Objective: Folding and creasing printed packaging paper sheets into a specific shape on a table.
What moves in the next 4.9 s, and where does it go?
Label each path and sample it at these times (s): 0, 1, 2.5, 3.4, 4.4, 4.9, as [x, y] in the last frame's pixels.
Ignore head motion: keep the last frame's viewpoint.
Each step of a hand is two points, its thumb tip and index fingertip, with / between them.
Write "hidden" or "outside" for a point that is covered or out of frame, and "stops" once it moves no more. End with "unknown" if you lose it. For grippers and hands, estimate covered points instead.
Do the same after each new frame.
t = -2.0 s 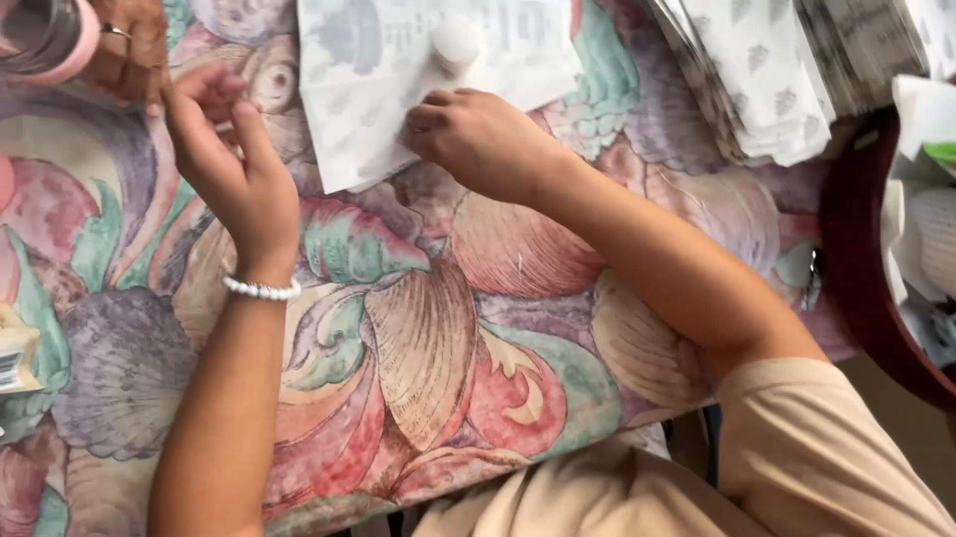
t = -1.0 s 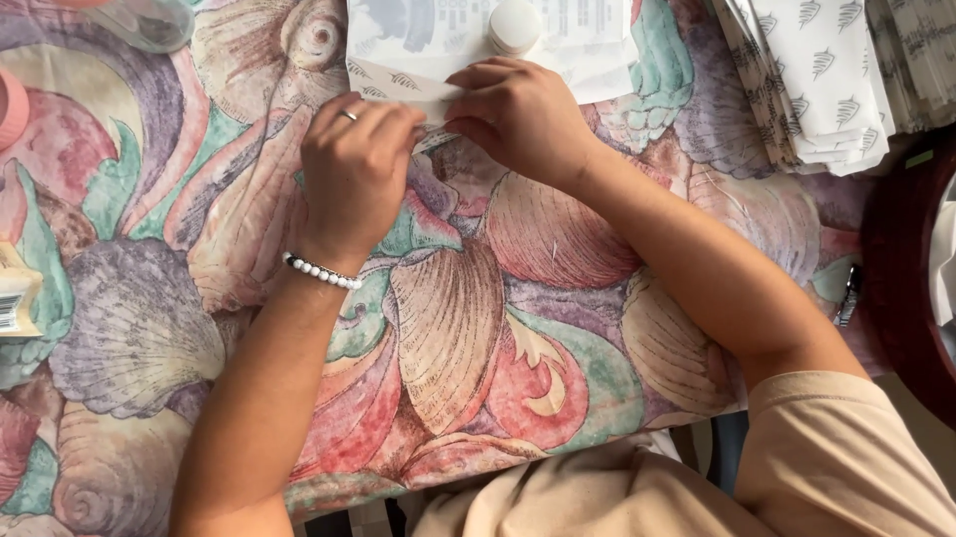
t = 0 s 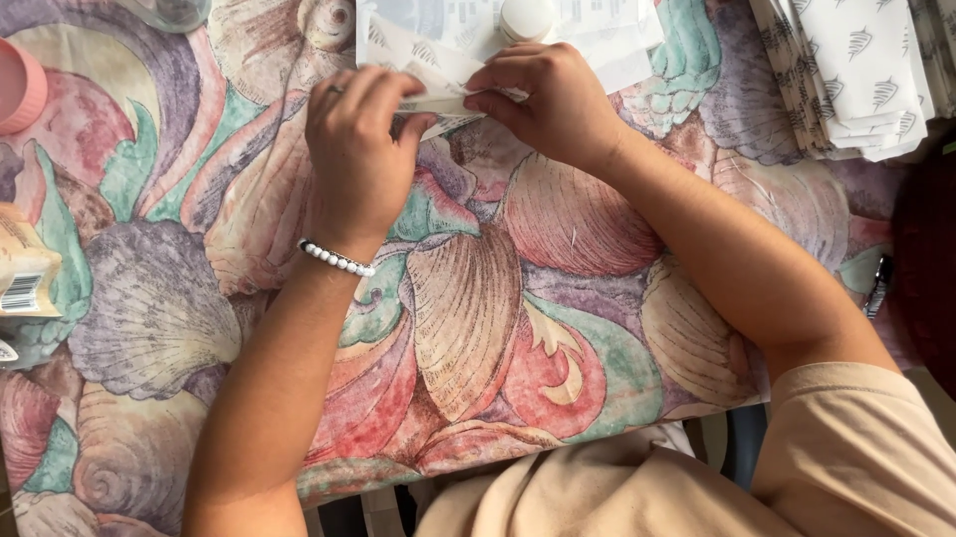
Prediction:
white leaf-printed packaging paper sheet: [485, 33] [425, 94] [443, 160] [444, 163] [448, 191] [426, 164]
left hand: [434, 116]/[418, 85] [337, 106]/[333, 92] [336, 180]/[283, 226] [339, 196]/[328, 217] [331, 206]/[325, 198] [305, 204]/[312, 227]
right hand: [462, 99]/[467, 92] [535, 14]/[513, 3] [595, 163]/[636, 60] [597, 154]/[640, 61] [589, 173]/[621, 75] [577, 167]/[606, 86]

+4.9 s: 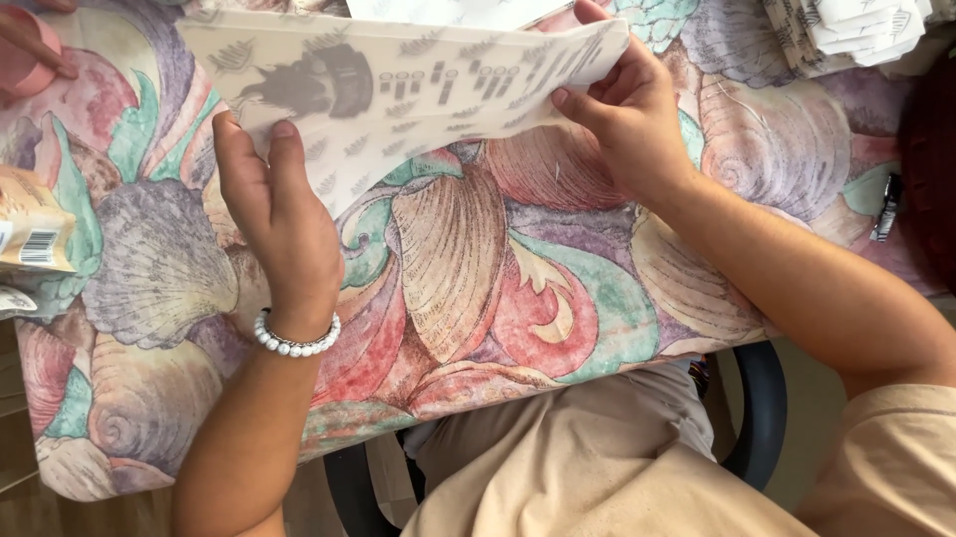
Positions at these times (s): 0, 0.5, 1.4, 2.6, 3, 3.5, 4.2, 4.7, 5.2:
white leaf-printed packaging paper sheet: [396, 92] [399, 91] [456, 226] [502, 242] [495, 243] [486, 253] [490, 254] [504, 245] [511, 242]
left hand: [277, 128]/[285, 152] [285, 130]/[293, 135] [287, 285]/[305, 210] [340, 171]/[351, 193] [365, 161]/[365, 182] [380, 172]/[381, 175] [344, 183]/[378, 152] [398, 214]/[421, 167] [413, 217]/[440, 161]
right hand: [552, 97]/[576, 12] [562, 39]/outside [493, 91]/[503, 97] [479, 147]/[472, 150] [491, 161]/[475, 158] [490, 171]/[454, 164] [476, 172]/[431, 171] [482, 167]/[462, 166] [592, 132]/[536, 140]

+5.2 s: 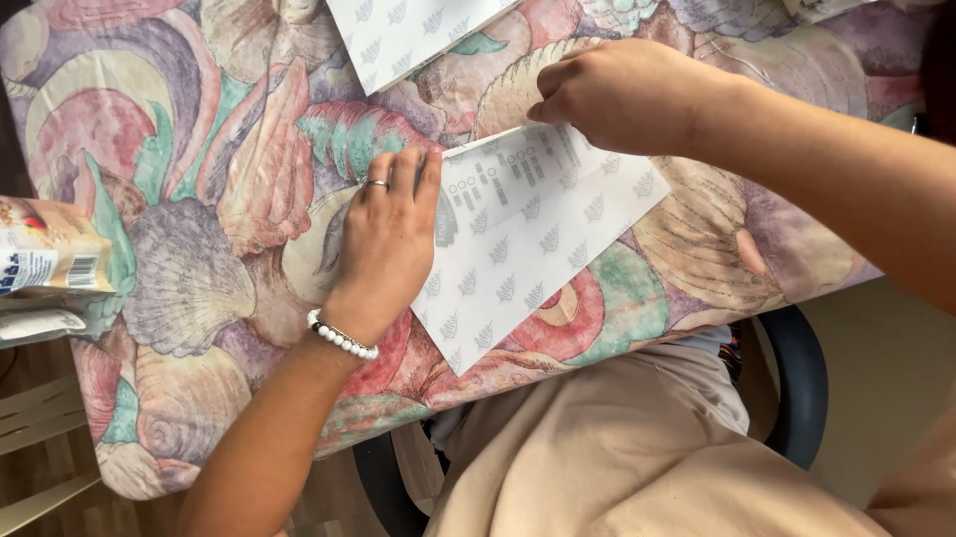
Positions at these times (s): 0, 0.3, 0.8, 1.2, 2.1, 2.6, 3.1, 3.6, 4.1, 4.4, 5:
left hand: [412, 208]/[433, 150] [413, 210]/[451, 140] [415, 214]/[457, 147] [438, 198]/[469, 140] [468, 194]/[503, 130] [473, 186]/[509, 133] [470, 182]/[504, 134] [457, 209]/[451, 150] [475, 203]/[467, 142] [474, 204]/[467, 145] [472, 206]/[460, 148]
right hand: [583, 103]/[528, 119] [576, 122]/[509, 126] [565, 132]/[515, 133] [580, 126]/[547, 123] [604, 118]/[570, 114] [625, 113]/[609, 112] [550, 148]/[544, 141] [544, 160]/[508, 125] [543, 164]/[495, 133] [569, 161]/[541, 143] [514, 164]/[503, 159]

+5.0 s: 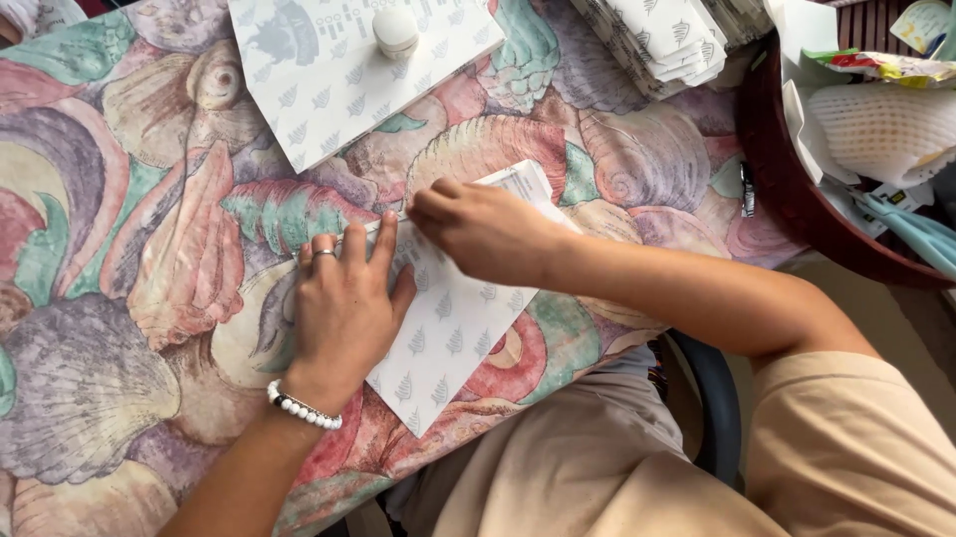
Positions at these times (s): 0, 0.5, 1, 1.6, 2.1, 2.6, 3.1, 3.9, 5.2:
white leaf-printed packaging paper sheet: [441, 291] [443, 276] [442, 278] [453, 272] [463, 249] [357, 138] [400, 145] [497, 230] [521, 239]
left hand: [407, 269]/[390, 218] [403, 268]/[381, 223] [407, 267]/[386, 220] [458, 240]/[439, 186] [426, 204]/[401, 198] [307, 196]/[297, 217] [231, 281]/[234, 178] [365, 256]/[365, 237] [408, 325]/[417, 326]
right hand: [443, 228]/[432, 225] [515, 198]/[506, 199] [477, 206]/[469, 207] [529, 178]/[518, 179] [579, 91]/[574, 22] [486, 172]/[482, 101] [501, 80]/[509, 87] [447, 168]/[454, 157] [486, 342]/[466, 323]

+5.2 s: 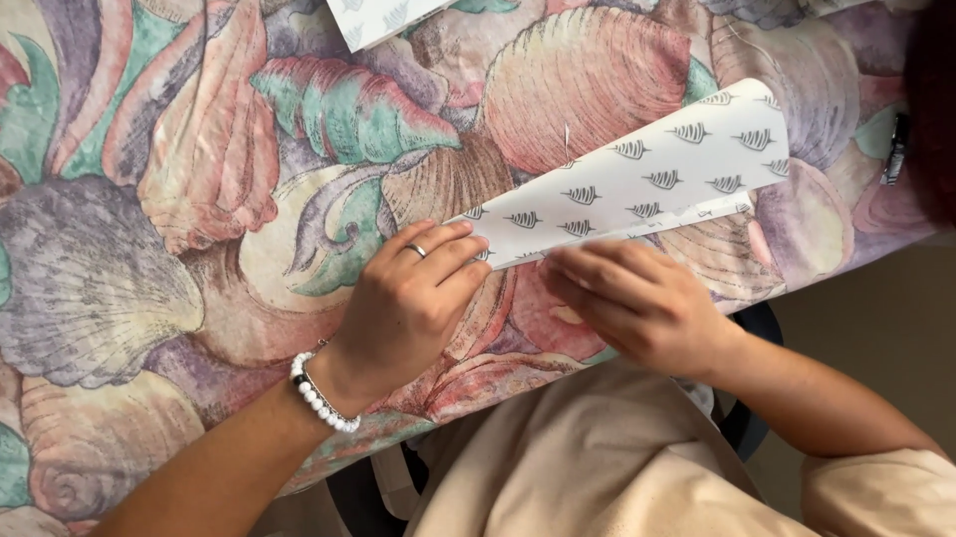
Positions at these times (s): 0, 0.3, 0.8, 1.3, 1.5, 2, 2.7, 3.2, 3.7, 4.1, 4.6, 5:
white leaf-printed packaging paper sheet: [635, 179] [627, 183] [641, 169] [621, 186] [615, 185] [616, 192] stops
left hand: [476, 267]/[485, 269] [476, 268]/[483, 264] [476, 267]/[478, 262] [463, 266]/[482, 258] [462, 264]/[477, 261] [455, 257]/[478, 249] [466, 257]/[479, 255] [456, 269]/[502, 244] [467, 269]/[503, 246] [468, 273]/[504, 249] [461, 271]/[502, 247] [438, 271]/[522, 242]
right hand: [569, 299]/[546, 273] [537, 268]/[521, 213] [535, 269]/[520, 256] [538, 277]/[540, 258] [552, 270]/[539, 262] [583, 260]/[566, 238] [632, 243]/[616, 232] [656, 240]/[638, 226] [679, 238]/[672, 226] [723, 226]/[709, 217] [722, 228]/[724, 222] [751, 214]/[723, 214]

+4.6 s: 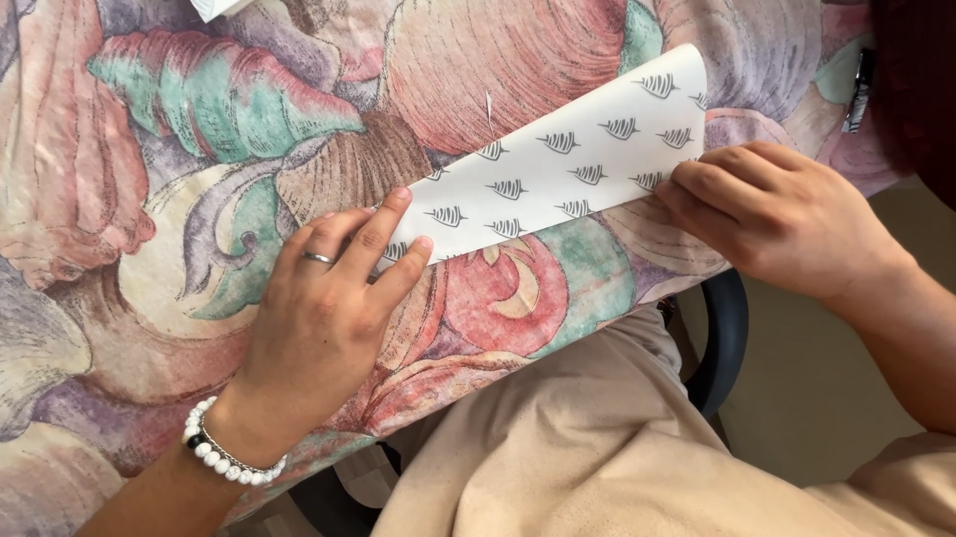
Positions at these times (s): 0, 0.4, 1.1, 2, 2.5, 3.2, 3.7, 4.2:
left hand: [377, 274]/[423, 242] [351, 277]/[442, 237] [425, 276]/[445, 255] [404, 272]/[432, 260] [402, 278]/[480, 238] [412, 264]/[470, 240] [424, 264]/[466, 240] [401, 275]/[514, 222]
right hand: [669, 198]/[670, 191] [701, 178]/[670, 180] [565, 234]/[550, 230] [502, 190]/[489, 139] [588, 156]/[605, 107] [619, 209]/[618, 202] [519, 187]/[495, 138] [592, 198]/[588, 192]

